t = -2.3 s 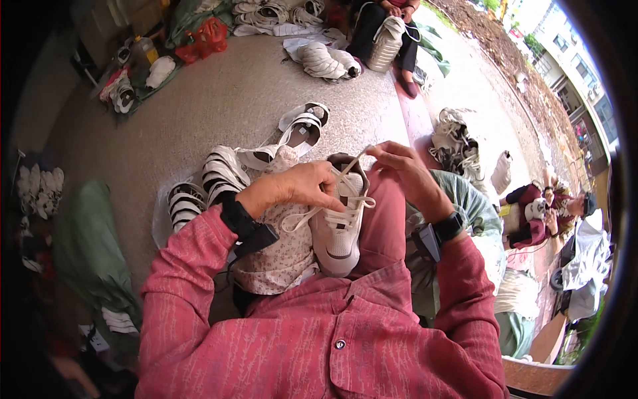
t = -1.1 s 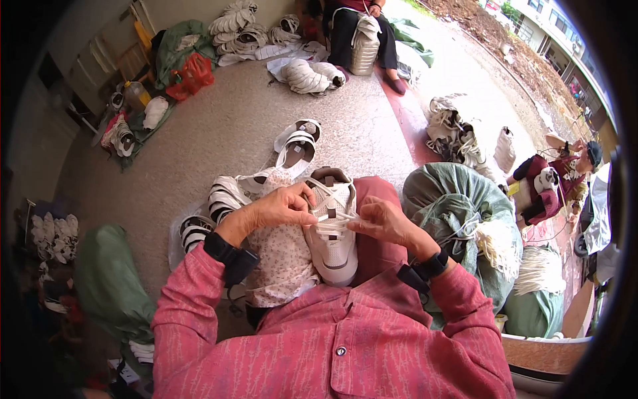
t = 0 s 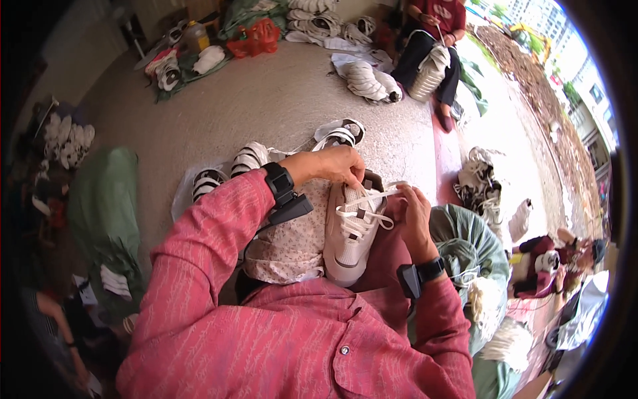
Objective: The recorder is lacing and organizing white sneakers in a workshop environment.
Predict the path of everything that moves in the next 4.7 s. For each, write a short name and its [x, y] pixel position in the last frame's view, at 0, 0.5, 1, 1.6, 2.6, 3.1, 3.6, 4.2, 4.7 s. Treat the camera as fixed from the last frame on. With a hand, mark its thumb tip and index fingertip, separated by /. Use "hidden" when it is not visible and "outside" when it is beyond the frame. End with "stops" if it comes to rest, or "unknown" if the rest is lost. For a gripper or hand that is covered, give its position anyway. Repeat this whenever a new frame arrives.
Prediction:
white sneaker upper with laces: [353, 229] [355, 229] [353, 230] [356, 229] [369, 236] [350, 229] stops
white shoelace: [361, 209] [363, 210] [361, 210] [365, 209] [385, 215] [359, 210] stops
left hand: [358, 189]/[356, 183] [346, 197]/[339, 197] [314, 181]/[310, 185] [305, 160]/[304, 163] [381, 205]/[381, 221] [280, 152]/[289, 154] [323, 190]/[322, 195] [334, 197]/[332, 204] [337, 197]/[331, 205]
right hand: [405, 185]/[397, 189] [432, 188]/[422, 188] [449, 200]/[441, 199] [458, 187]/[444, 186] [462, 177]/[448, 169] [454, 221]/[446, 218] [387, 216]/[382, 224] stops

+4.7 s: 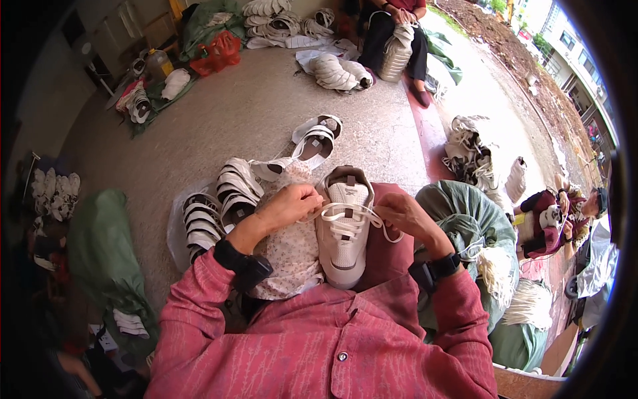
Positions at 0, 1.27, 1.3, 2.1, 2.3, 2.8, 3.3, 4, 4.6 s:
left hand: [322, 199]/[318, 209] [311, 206]/[308, 201] [312, 205]/[308, 201] [361, 198]/[362, 194] [361, 197]/[360, 189] [361, 202]/[361, 197] [361, 205]/[359, 200] [361, 200]/[362, 194] [275, 158]/[276, 156]
right hand: [378, 208]/[378, 215] [349, 193]/[348, 194] [355, 190]/[354, 191] [542, 381]/[562, 362] unknown

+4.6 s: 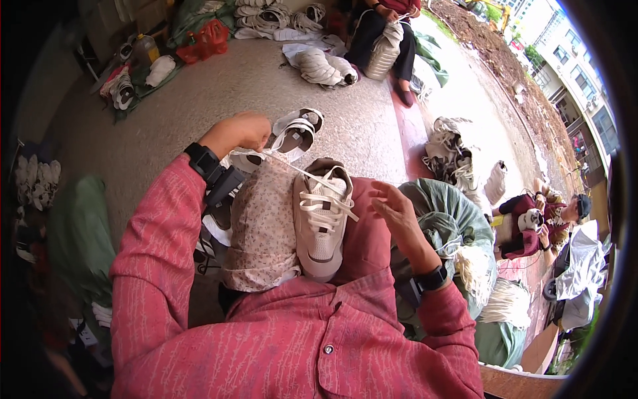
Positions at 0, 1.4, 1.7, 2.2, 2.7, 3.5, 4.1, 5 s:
white sneaker upper with laces: [323, 221] [323, 223] [321, 219] [325, 223] [327, 228] [374, 266] [451, 259] [455, 243]
white shoelace: [324, 199] [327, 205] [322, 205] [322, 226] [315, 229] [364, 300] hidden hidden
stack of unlaced white sneaker uppers: hidden hidden hidden hidden hidden [316, 218] [239, 182] [206, 162]
left hand: [255, 149]/[256, 147] [306, 207]/[307, 203] [290, 208]/[295, 199] [276, 232]/[292, 217] [298, 174]/[301, 167] [310, 192]/[320, 168] [190, 133]/[213, 126] [153, 178]/[161, 165]
right hand: [375, 198]/[367, 189] [359, 216]/[354, 217] [353, 223]/[352, 215] [359, 224]/[354, 224] [351, 199]/[347, 185] [398, 264]/[402, 234] [469, 227]/[460, 206] [476, 209]/[469, 187]

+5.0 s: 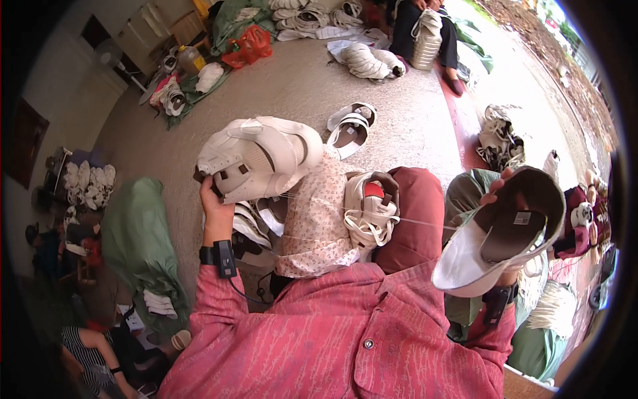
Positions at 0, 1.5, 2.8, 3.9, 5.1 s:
white sneaker upper with laces: [501, 231] [563, 245] [445, 207] hidden hidden
stack of unlaced white sneaker uppers: [261, 158] [324, 174] [316, 197] [443, 260] [474, 264]
stack of laced white uppers with red inside: [371, 207] [371, 207] [371, 207] [371, 207] [385, 196]
left hand: [211, 174]/[217, 162] [271, 175]/[285, 163] [236, 137]/[303, 106] [262, 204]/[264, 209] [398, 146]/[402, 141]
right hand: [523, 195]/[514, 171] [586, 223]/[577, 191] [466, 169]/[454, 149] [453, 240]/[441, 242] [474, 270]/[472, 257]

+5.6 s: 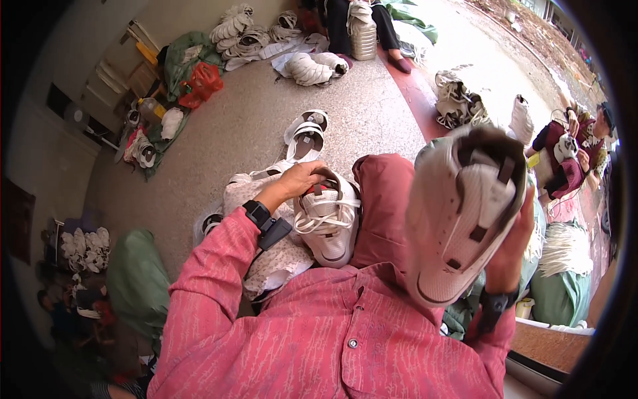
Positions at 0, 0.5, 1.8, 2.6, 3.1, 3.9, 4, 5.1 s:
stack of unlaced white sneaker uppers: [467, 214] [319, 207] [329, 210] stops
bundle of white shoelaces: [515, 225] [515, 225] [515, 225] [515, 225] [515, 225] [520, 229] [519, 227] [506, 213]
left hand: [323, 179]/[331, 175] [279, 160]/[306, 162] [313, 160]/[317, 148] [314, 167]/[312, 157] [312, 161]/[315, 156] [312, 163]/[311, 156] [312, 162]/[312, 155] [347, 195]/[345, 152]
right hand: [527, 187]/[491, 167] [349, 162]/[338, 170] [331, 157]/[327, 144] [339, 164]/[331, 156] [335, 161]/[326, 157] [486, 204]/[485, 197] [494, 218]/[493, 211] [345, 187]/[341, 176]

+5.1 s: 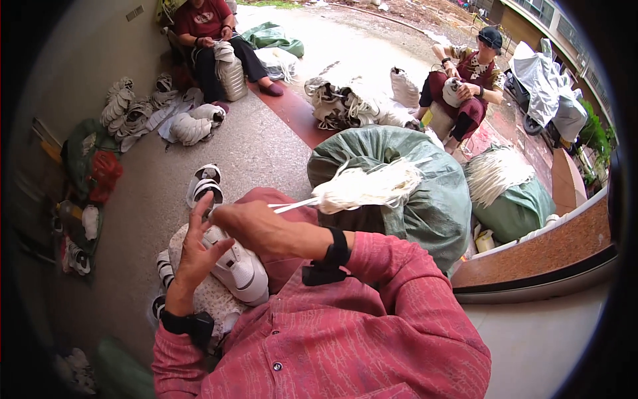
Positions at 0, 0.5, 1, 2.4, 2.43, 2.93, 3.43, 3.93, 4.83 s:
stack of unlaced white sneaker uppers: [237, 264] [237, 264] [237, 264] [237, 264] [237, 264] [237, 264] [234, 252] [236, 251] [240, 254]
bundle of white shoelaces: [367, 187] [325, 227] [318, 226] [416, 178] [417, 177] [419, 210] stops
white shoelace: [289, 206] [240, 258] [227, 265] hidden hidden [210, 226] [208, 216] hidden hidden
left hand: [232, 238]/[216, 202] [174, 270]/[189, 274] [148, 300]/[150, 312] [167, 291]/[175, 296] [168, 289]/[178, 294] [212, 242]/[224, 234] [212, 225]/[213, 219] [213, 222]/[214, 218] [216, 222]/[216, 215]
right hand: [227, 233]/[220, 224] [307, 212]/[301, 197] [311, 240]/[315, 234] [428, 191]/[422, 174] [429, 191]/[424, 175] [286, 222]/[267, 215] outside outside outside

